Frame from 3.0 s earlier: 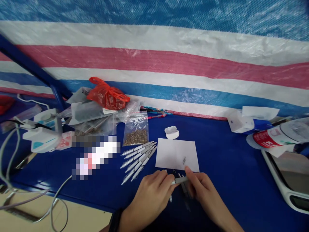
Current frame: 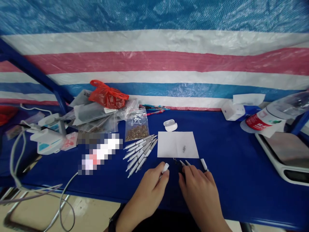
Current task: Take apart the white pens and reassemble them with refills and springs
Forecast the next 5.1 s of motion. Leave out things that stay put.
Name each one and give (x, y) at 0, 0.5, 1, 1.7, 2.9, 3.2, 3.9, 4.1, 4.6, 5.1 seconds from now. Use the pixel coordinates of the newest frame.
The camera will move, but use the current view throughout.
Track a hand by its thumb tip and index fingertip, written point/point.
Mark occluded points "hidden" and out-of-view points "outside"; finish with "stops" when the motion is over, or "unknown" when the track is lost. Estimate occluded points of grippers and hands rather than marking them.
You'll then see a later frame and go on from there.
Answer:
white pen barrel: (165, 169) hidden hidden (166, 157) (167, 158) (167, 158) (167, 157) (166, 155) (164, 158) (171, 169)
black ink refill: hidden (179, 168) (208, 167) (183, 146) (174, 144) (174, 145) (174, 146) (174, 144) (169, 146) (179, 157)
right hand: (187, 171)/(184, 174) (188, 174)/(187, 178) (206, 164)/(211, 171) (178, 152)/(182, 155) (188, 152)/(185, 153) (186, 147)/(186, 147) (182, 149)/(183, 148) (182, 149)/(183, 148) (185, 143)/(186, 137) (191, 154)/(192, 147)

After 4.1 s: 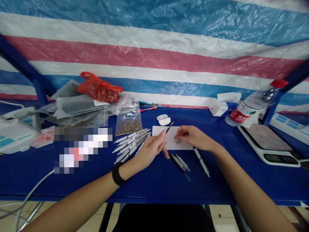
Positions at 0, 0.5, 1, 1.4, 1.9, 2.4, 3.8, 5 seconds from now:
white pen barrel: (161, 139) (159, 142) (167, 152) (165, 155) (165, 155) (164, 154) (162, 156) (160, 153)
black ink refill: (169, 128) (164, 130) (175, 139) (176, 141) (175, 140) (174, 139) hidden hidden
small metal spring: hidden hidden (180, 132) (180, 136) (179, 137) (175, 137) (173, 141) (173, 138)
left hand: (168, 129)/(156, 152) (164, 129)/(158, 152) (175, 140)/(161, 162) (175, 142)/(161, 163) (175, 142)/(160, 162) (174, 140)/(159, 161) (174, 139)/(156, 161) (172, 136)/(153, 158)
right hand: (176, 139)/(177, 138) (179, 128)/(179, 125) (187, 129)/(187, 127) (182, 132)/(182, 129) (181, 135)/(181, 131) (175, 139)/(176, 134) (172, 144)/(173, 142) (176, 138)/(171, 142)

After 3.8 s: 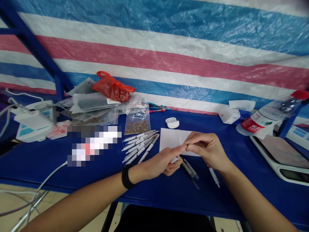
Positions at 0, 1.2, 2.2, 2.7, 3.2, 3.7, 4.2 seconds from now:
white pen barrel: (174, 160) (172, 157) (169, 152) (174, 159) (176, 161) (173, 157) (169, 146)
black ink refill: hidden hidden (178, 137) (188, 147) hidden hidden hidden
grey pen grip with metal tip: (191, 169) (191, 169) (189, 164) (207, 138) (201, 142) (185, 149) (181, 143)
small metal spring: (187, 146) (186, 142) (180, 134) (190, 146) hidden hidden hidden
left hand: (187, 144)/(167, 164) (185, 140)/(164, 161) (180, 135)/(163, 159) (188, 147)/(166, 165) (190, 150)/(167, 165) (189, 157)/(176, 164) (169, 146)/(169, 150)
right hand: (185, 149)/(186, 146) (190, 143)/(184, 146) (192, 166)/(194, 167) (206, 135)/(208, 135) (202, 141)/(204, 138) (185, 149)/(187, 147) (184, 140)/(186, 144)

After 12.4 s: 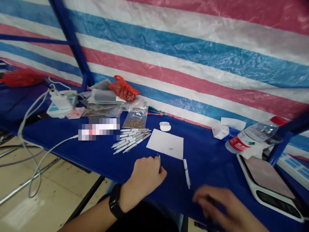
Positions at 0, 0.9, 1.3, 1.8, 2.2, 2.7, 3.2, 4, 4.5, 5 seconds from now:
white pen barrel: (187, 173) (187, 173) (187, 173) (187, 173) (187, 173) (187, 173) (187, 173) (191, 177) (172, 162) (168, 162)
black ink refill: hidden (180, 147) (178, 146) (165, 129) (173, 144) (178, 153) (178, 151) (174, 143) (164, 131) (170, 142)
grey pen grip with metal tip: (159, 161) (176, 146) (175, 147) (162, 129) (170, 145) (173, 153) (174, 151) (170, 144) (161, 133) (166, 142)
small metal spring: (171, 149) hidden hidden (173, 148) (179, 142) (183, 151) (182, 148) (177, 139) (165, 124) (171, 135)
left hand: (159, 168)/(155, 170) (180, 151)/(177, 156) (181, 151)/(175, 156) (166, 134)/(158, 136) (174, 148)/(167, 152) (179, 158)/(167, 161) (178, 158)/(169, 162) (177, 148)/(167, 157) (170, 135)/(170, 148) (175, 143)/(174, 156)

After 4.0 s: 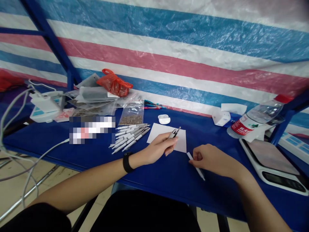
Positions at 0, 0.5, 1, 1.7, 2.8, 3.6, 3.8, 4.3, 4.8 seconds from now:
white pen barrel: (196, 166) (174, 154) (170, 154) (170, 155) (171, 155) (167, 158) stops
black ink refill: (176, 133) (165, 121) (172, 132) (171, 133) (172, 144) (168, 145) stops
grey pen grip with metal tip: (172, 135) (162, 123) (168, 133) (168, 134) (169, 131) (157, 122) (159, 125) stops
small metal spring: (179, 129) (164, 113) (173, 125) (173, 124) hidden hidden hidden hidden hidden
left hand: (180, 138)/(170, 149) (172, 124)/(173, 139) (179, 132)/(178, 146) (180, 135)/(177, 150) (176, 134)/(190, 130) (164, 125)/(178, 110) (167, 127)/(183, 114) (165, 127)/(182, 114) (165, 128)/(184, 118)
right hand: (190, 160)/(201, 166) (174, 155)/(176, 158) (170, 155)/(171, 156) (170, 156)/(172, 158) (171, 154)/(175, 159) (167, 160)/(168, 161) stops

